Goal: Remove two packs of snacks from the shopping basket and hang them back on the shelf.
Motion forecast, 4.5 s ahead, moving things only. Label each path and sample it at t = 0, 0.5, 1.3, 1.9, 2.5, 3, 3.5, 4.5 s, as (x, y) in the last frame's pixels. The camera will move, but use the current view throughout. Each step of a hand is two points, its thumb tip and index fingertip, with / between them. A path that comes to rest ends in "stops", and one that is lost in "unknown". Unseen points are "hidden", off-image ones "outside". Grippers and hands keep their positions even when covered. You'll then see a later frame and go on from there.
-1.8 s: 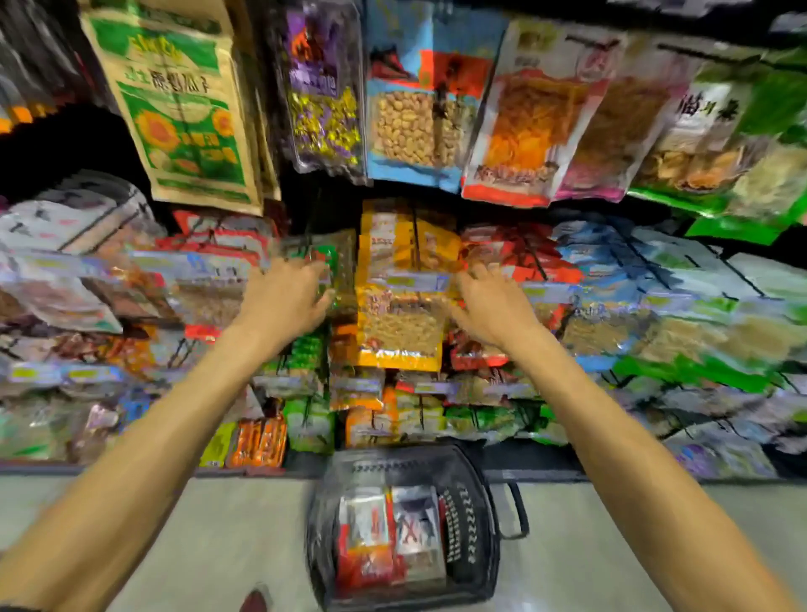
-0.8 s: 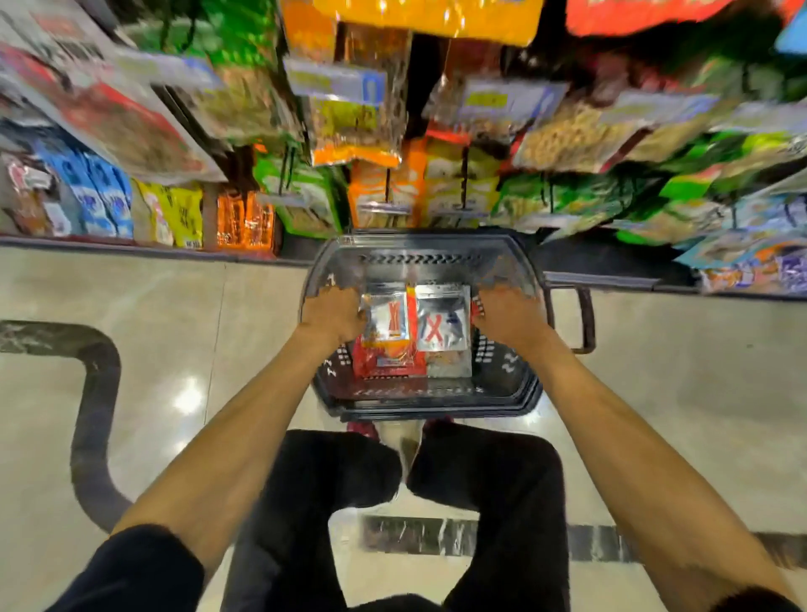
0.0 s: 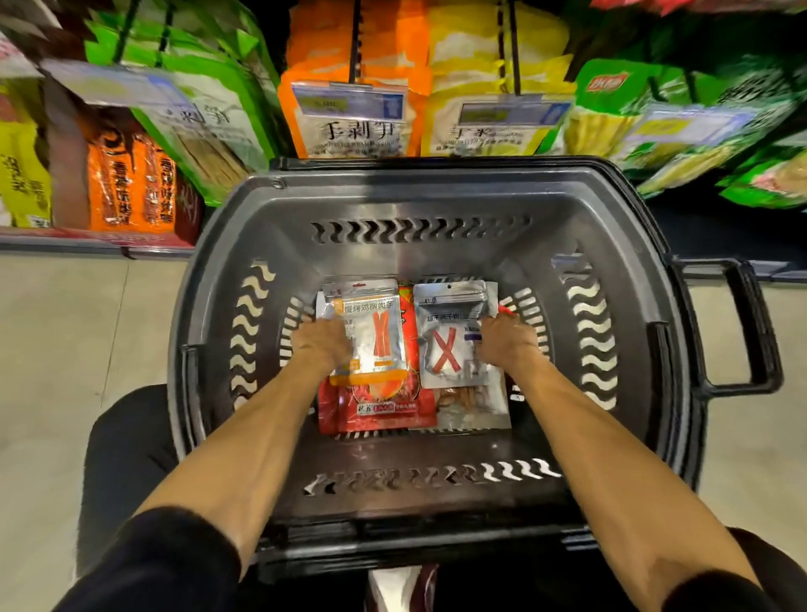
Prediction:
silver jerky pouch with red X: (453, 334) (454, 335) (470, 337) hidden hidden hidden hidden hidden
left hand: (344, 336)/(332, 326) (365, 336)/(346, 340) (355, 333)/(351, 333) unknown
right hand: (488, 345)/(489, 325) (463, 338)/(491, 325) (485, 346)/(485, 335) unknown

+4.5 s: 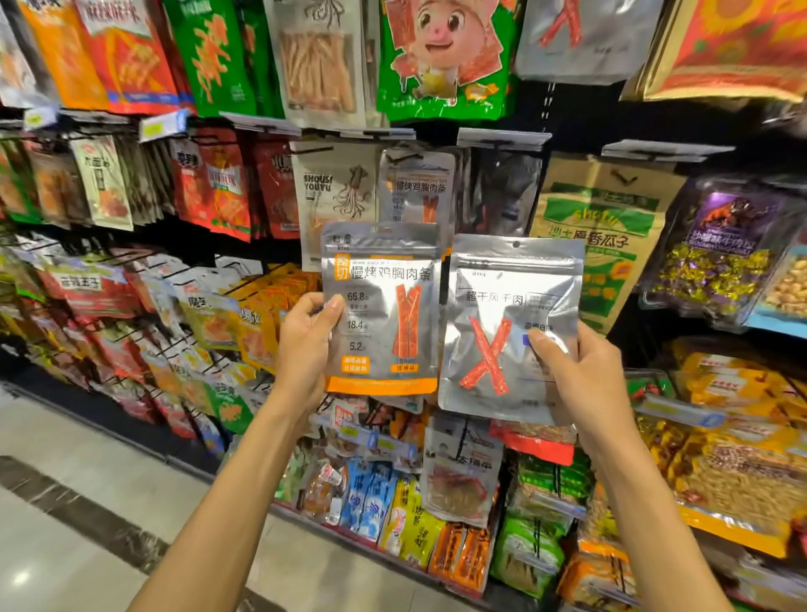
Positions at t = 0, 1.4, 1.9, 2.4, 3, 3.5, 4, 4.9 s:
silver chicken jerky pouch with orange trim: (382, 309) (416, 240) (416, 240) (416, 240) (424, 233) (431, 232) (437, 231) (404, 212)
silver jerky pouch with red X: (511, 329) (507, 251) (498, 248) (501, 244) (504, 236) (508, 232) (506, 230) (498, 231)
left hand: (340, 295)/(344, 303) (352, 207)/(353, 205) (357, 207)/(356, 205) (360, 209)/(358, 205) (370, 198)/(372, 200) (378, 198)/(374, 196) (384, 220)/(378, 232) (511, 376)/(493, 343)
right hand: (534, 328)/(528, 318) (504, 237)/(500, 240) (497, 232)/(495, 238) (500, 228)/(499, 230) (504, 225)/(501, 224) (510, 224)/(505, 223) (508, 239)/(509, 255) (732, 466)/(760, 435)

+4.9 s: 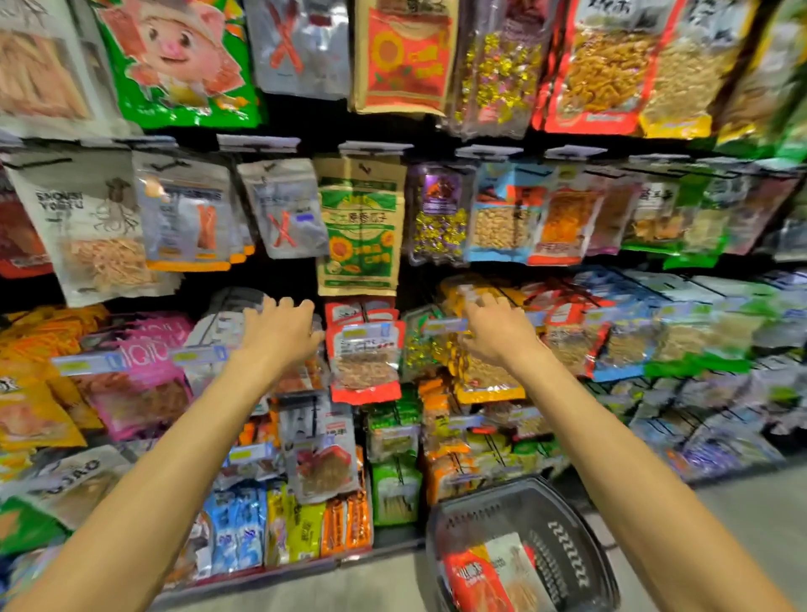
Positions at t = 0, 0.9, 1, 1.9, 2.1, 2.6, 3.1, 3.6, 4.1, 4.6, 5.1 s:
red hotpot tripe snack pack: (478, 582) (478, 582) (478, 582) (478, 582) (478, 582) (478, 582) (485, 589) (482, 575) (494, 522) (501, 584) outside
white shredded squid pack: (518, 574) (518, 574) (518, 574) (518, 574) (518, 574) (518, 574) (521, 578) (526, 553) (537, 474) (526, 466) (434, 530)
left hand: (322, 329)/(303, 310) (489, 388)/(468, 375) (492, 405)/(472, 394) (487, 550)/(476, 550) (479, 575)/(469, 576) (469, 596)/(460, 598) (484, 588)/(471, 590) (472, 579)/(471, 578) (478, 534)/(478, 532) outside/(462, 605) outside
right hand: (459, 335)/(469, 313) (568, 397)/(569, 382) (569, 411)/(569, 401) (547, 534)/(543, 525) (536, 556)/(532, 545) (536, 576)/(537, 573) (522, 579)/(525, 574) (532, 554)/(529, 549) (543, 471)/(538, 470) (526, 446)/(516, 445) (440, 490)/(429, 492)

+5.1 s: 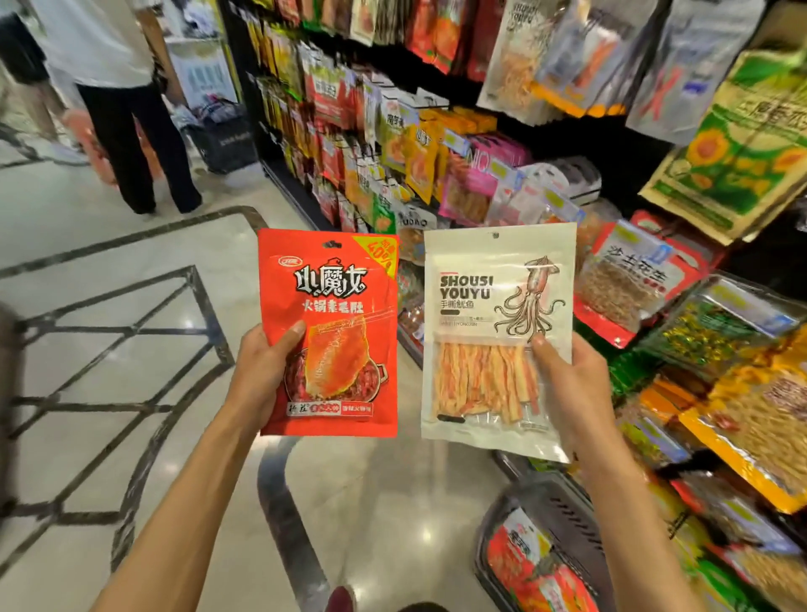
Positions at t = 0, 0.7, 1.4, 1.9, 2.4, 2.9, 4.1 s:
red hotpot tripe snack pack: (329, 333) (292, 182) (329, 96) (365, 62) (378, 57) (397, 50) (426, 18)
white shredded squid pack: (498, 338) (434, 203) (445, 112) (454, 61) (460, 39) (474, 42) (504, 55)
left hand: (300, 318)/(308, 312) (281, 190)/(288, 188) (325, 104)/(330, 100) (368, 70)/(371, 67) (381, 60)/(386, 56) (397, 48)/(403, 47) (416, 10)/(421, 8)
right hand: (532, 334)/(523, 323) (460, 200)/(461, 192) (459, 108)/(462, 104) (464, 51)/(465, 44) (466, 26)/(461, 20) (474, 24)/(474, 23) (494, 38)/(499, 37)

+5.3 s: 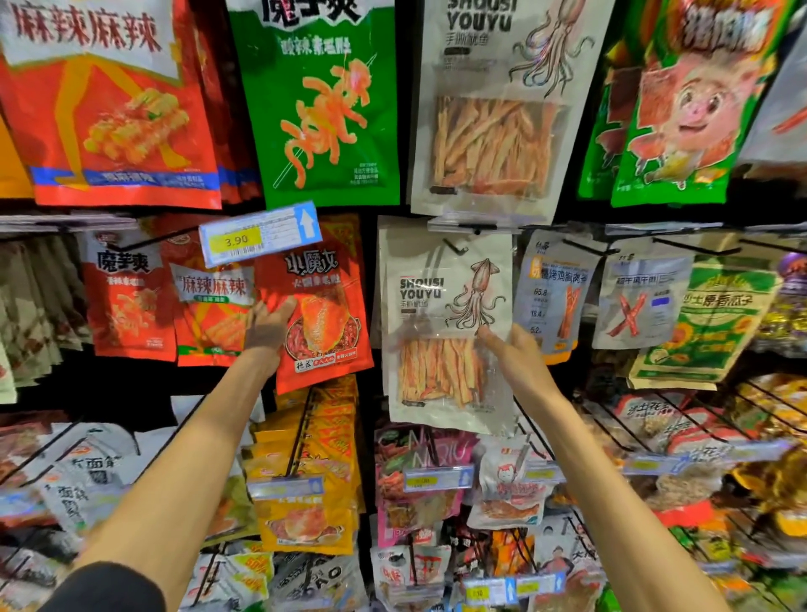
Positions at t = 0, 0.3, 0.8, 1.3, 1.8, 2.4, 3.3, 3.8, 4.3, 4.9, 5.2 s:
left hand: (296, 293)/(280, 300) (290, 305)/(269, 314) (279, 358)/(271, 344) (514, 435)/(486, 406) outside outside outside outside outside outside outside
right hand: (482, 324)/(471, 328) (475, 332)/(466, 332) (492, 367)/(506, 353) (730, 469)/(735, 432) outside outside outside outside outside outside outside

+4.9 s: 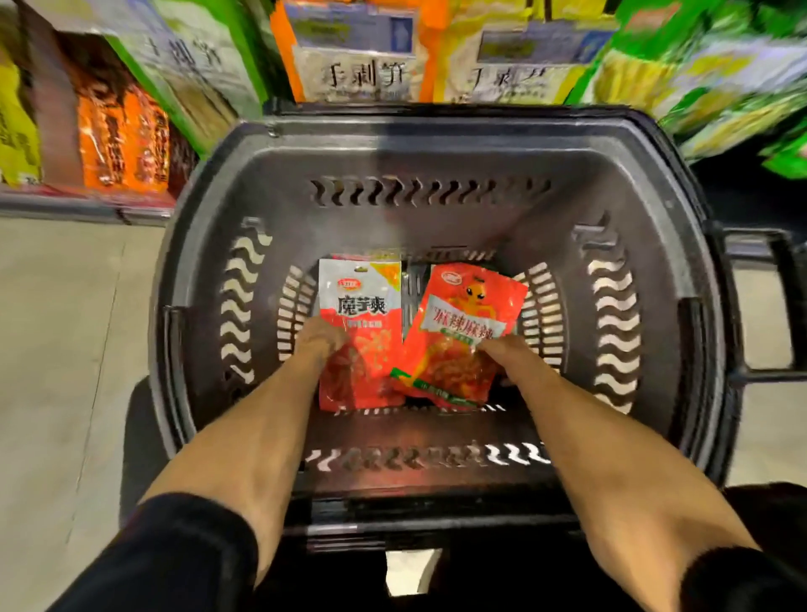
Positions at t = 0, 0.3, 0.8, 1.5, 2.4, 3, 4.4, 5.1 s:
red and white konjac snack pack: (361, 333) (371, 333) (293, 321) hidden hidden hidden hidden hidden
red spicy snack pack with yellow alien: (459, 334) (461, 338) (541, 314) hidden hidden hidden hidden hidden
left hand: (346, 334)/(332, 334) (354, 338)/(357, 332) (251, 326)/(263, 337) unknown
right hand: (475, 345)/(488, 337) (484, 342)/(488, 343) (575, 314)/(575, 308) unknown

